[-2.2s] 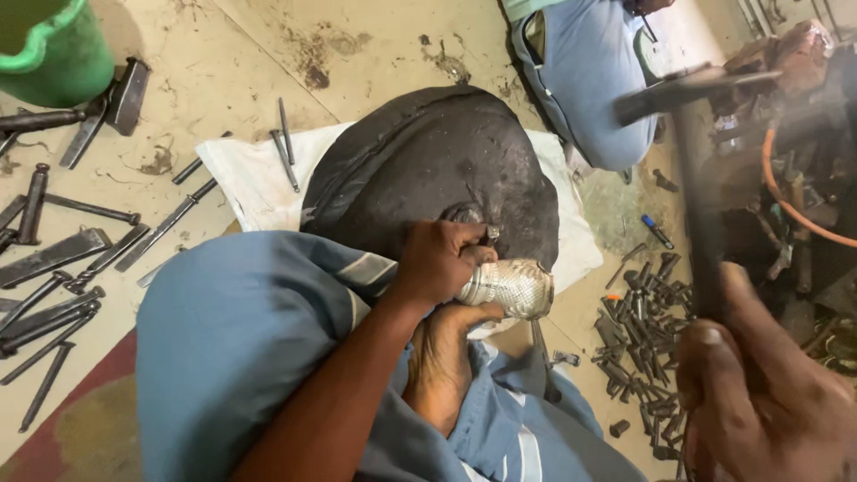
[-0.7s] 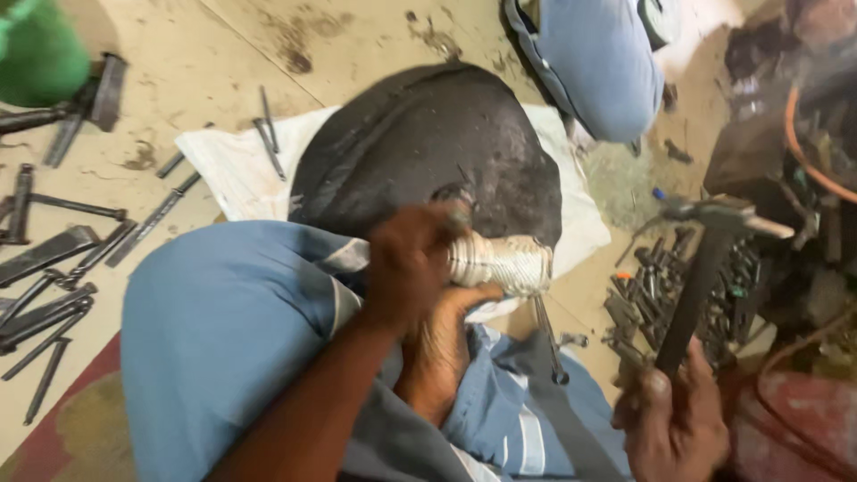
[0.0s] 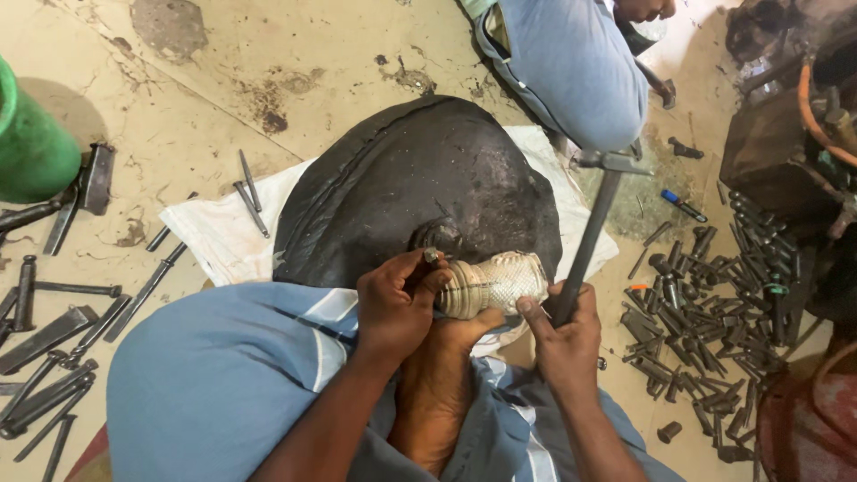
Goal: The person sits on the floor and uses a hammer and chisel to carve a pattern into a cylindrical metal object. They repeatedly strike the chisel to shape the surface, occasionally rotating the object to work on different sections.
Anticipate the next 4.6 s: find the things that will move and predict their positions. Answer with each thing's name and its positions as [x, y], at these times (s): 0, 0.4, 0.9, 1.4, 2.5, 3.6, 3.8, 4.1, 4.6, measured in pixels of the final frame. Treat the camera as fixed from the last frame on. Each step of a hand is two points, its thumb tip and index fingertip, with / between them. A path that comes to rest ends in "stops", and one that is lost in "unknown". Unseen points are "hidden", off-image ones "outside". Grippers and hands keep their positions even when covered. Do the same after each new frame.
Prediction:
dark-handled hammer: [591, 238] [520, 190] [511, 168] [554, 237] [579, 294] [518, 152] [463, 315] [439, 357] [489, 321]
small steel chisel: [427, 261] [421, 253] [412, 252] [417, 275] [412, 280] [408, 290] [410, 296] [414, 306] [414, 307]
engraved silver cylindrical vessel: [493, 285] [482, 279] [479, 270] [479, 292] [475, 307] stops
left hand: [451, 273]/[439, 259] [440, 260]/[431, 254] [433, 261]/[426, 255] [430, 284]/[425, 276] [433, 290]/[433, 272] [430, 299]/[429, 283] [430, 305]/[431, 287] [418, 317]/[432, 306] [426, 315]/[428, 297]
right hand: [524, 300]/[550, 299] [510, 246]/[542, 233] [508, 221]/[527, 211] [523, 290]/[544, 289] [591, 372]/[589, 335] [679, 377]/[669, 264] [600, 389]/[523, 316] [608, 425]/[533, 368] [634, 423]/[570, 360]

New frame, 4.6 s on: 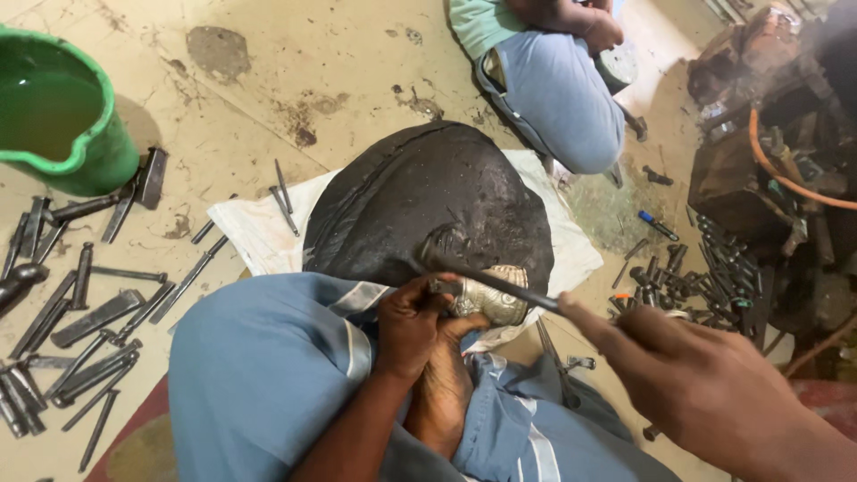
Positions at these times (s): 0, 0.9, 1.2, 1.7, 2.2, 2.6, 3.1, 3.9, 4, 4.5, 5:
dark-handled hammer: [512, 289] [513, 274] [512, 300] [510, 326] [508, 343] [521, 301] [672, 324] [565, 369] [651, 372] [533, 354] [571, 390]
small steel chisel: [442, 287] [447, 271] [446, 291] [448, 293] [450, 294] [452, 295] [459, 230] [508, 280] [505, 282] [500, 285] [497, 293]
left hand: [452, 294]/[454, 278] [460, 281]/[457, 266] [448, 295]/[457, 283] [457, 309]/[462, 284] [450, 301]/[460, 281] [450, 293]/[457, 277] [473, 246]/[471, 230] [487, 279]/[501, 283] [484, 277]/[498, 283] [481, 282]/[497, 281] [484, 291]/[497, 288]
right hand: [630, 365]/[579, 314] [621, 350]/[576, 286] [630, 390]/[588, 324] [635, 402]/[581, 348] [624, 394]/[586, 340] [629, 380]/[581, 323] [634, 384]/[668, 336] [565, 419]/[575, 380] [614, 421]/[632, 388] [544, 409]/[549, 378] [529, 416]/[520, 400]

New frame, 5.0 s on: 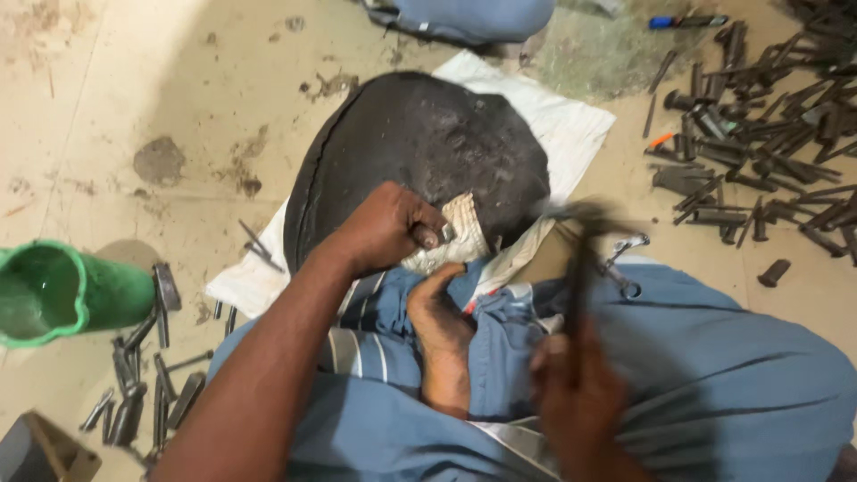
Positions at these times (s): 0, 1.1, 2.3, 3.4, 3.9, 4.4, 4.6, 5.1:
dark-handled hammer: [578, 288] [553, 300] [513, 288] [562, 284] [566, 315] [536, 299] [532, 284] [622, 257]
small steel chisel: [445, 233] [440, 212] [443, 231] [431, 235] [419, 248] [412, 213] [408, 200] [423, 213]
left hand: [430, 238]/[441, 228] [432, 225]/[440, 215] [432, 234]/[442, 224] [420, 239]/[429, 227] [403, 248]/[428, 234] [402, 220]/[412, 208] [401, 208]/[416, 201] [416, 220]/[428, 203]
right hand: [537, 335]/[528, 321] [528, 349]/[525, 325] [519, 338]/[517, 304] [554, 351]/[556, 319] [527, 345]/[528, 315] [525, 343]/[527, 314] [532, 338]/[531, 307] [571, 314]/[561, 275]

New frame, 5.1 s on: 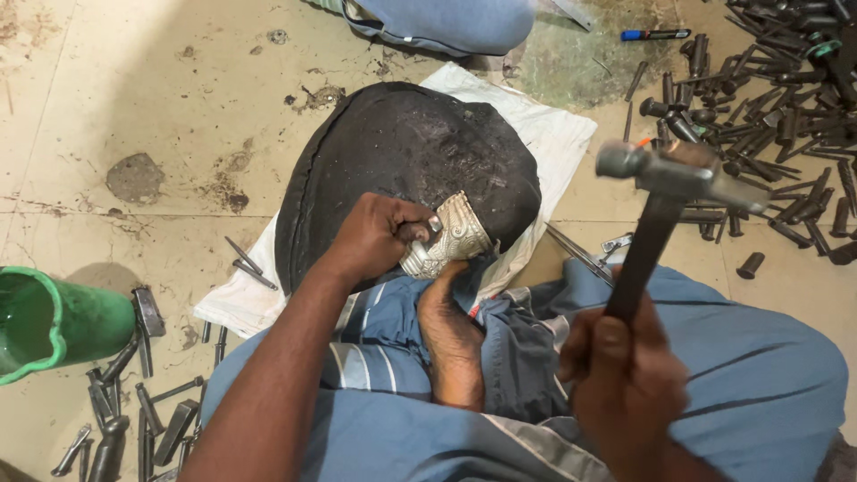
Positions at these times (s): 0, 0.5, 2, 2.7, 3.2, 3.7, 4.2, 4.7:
dark-handled hammer: [640, 261] [539, 285] [579, 220] [467, 166] [530, 191] [538, 127] [494, 217] [523, 163]
small steel chisel: [431, 225] [440, 241] [362, 199] [384, 249] [408, 206] [409, 206] [414, 218] [417, 221]
left hand: [424, 232]/[436, 215] [423, 242]/[438, 233] [378, 210]/[379, 206] [396, 251]/[400, 244] [421, 218]/[421, 202] [422, 225]/[421, 207] [419, 232]/[419, 223] [421, 236]/[419, 220]
right hand: [594, 319]/[579, 281] [543, 330]/[548, 293] [542, 234]/[541, 214] [453, 194]/[444, 173] [557, 240]/[540, 194] [571, 191]/[550, 128] [556, 273]/[498, 217] [583, 239]/[570, 173]

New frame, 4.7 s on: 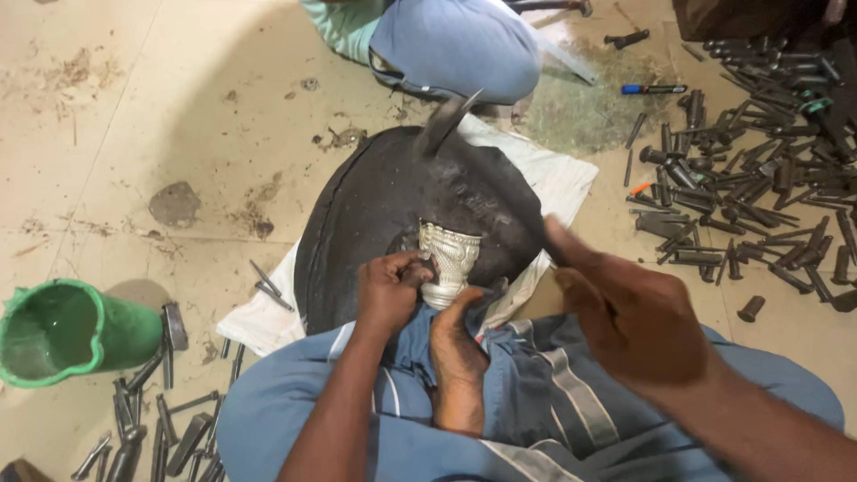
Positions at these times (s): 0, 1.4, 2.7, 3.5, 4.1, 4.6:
dark-handled hammer: [516, 214] [557, 182] [510, 274] [537, 299] [561, 298] [576, 306]
small steel chisel: [423, 258] [420, 253] [431, 264] [454, 272] [468, 268] [482, 269]
left hand: [427, 272]/[426, 257] [425, 268]/[423, 254] [436, 275]/[433, 261] [455, 277]/[450, 261] [466, 281]/[463, 265] [495, 289]/[479, 263]
right hand: [568, 284]/[557, 225] [619, 262]/[609, 213] [560, 333]/[538, 280] [584, 361]/[580, 317] [587, 361]/[591, 313] [595, 365]/[603, 323]

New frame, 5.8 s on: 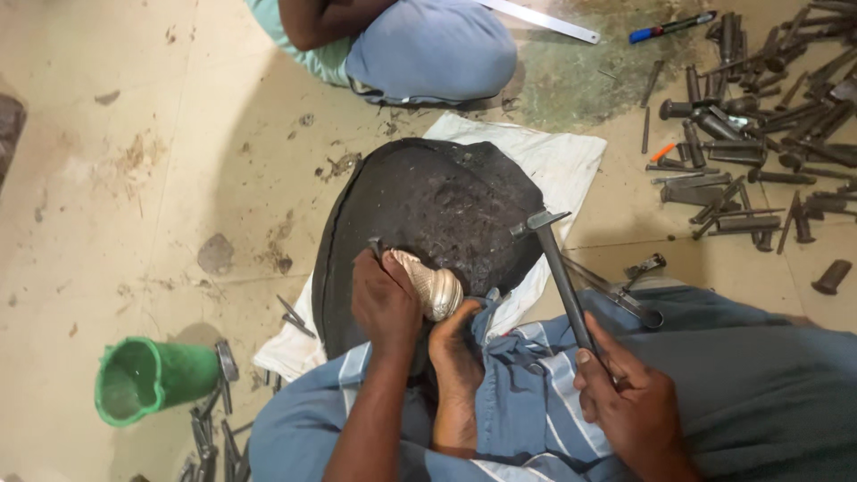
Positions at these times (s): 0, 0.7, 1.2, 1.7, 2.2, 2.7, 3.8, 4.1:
dark-handled hammer: [568, 297] [568, 296] [540, 309] [537, 302] [538, 298] [522, 287] [549, 282] [650, 252]
small steel chisel: [376, 248] [350, 265] [375, 258] [389, 331] [361, 326] [385, 271] [399, 281] [407, 285]
engraved silver cylindrical vessel: [427, 285] [420, 294] [423, 298] [419, 314] [421, 323] stops
left hand: [380, 254]/[372, 252] [360, 272]/[362, 270] [378, 267]/[377, 259] [390, 339]/[381, 328] [357, 326]/[354, 322] [394, 282]/[395, 272] [401, 291]/[405, 279] [403, 292]/[405, 279]
right hand: [581, 362]/[586, 323] [580, 364]/[585, 324] [558, 357]/[557, 323] [553, 348]/[552, 317] [555, 342]/[558, 313] [544, 341]/[544, 303] [575, 356]/[580, 307] [601, 352]/[615, 300]

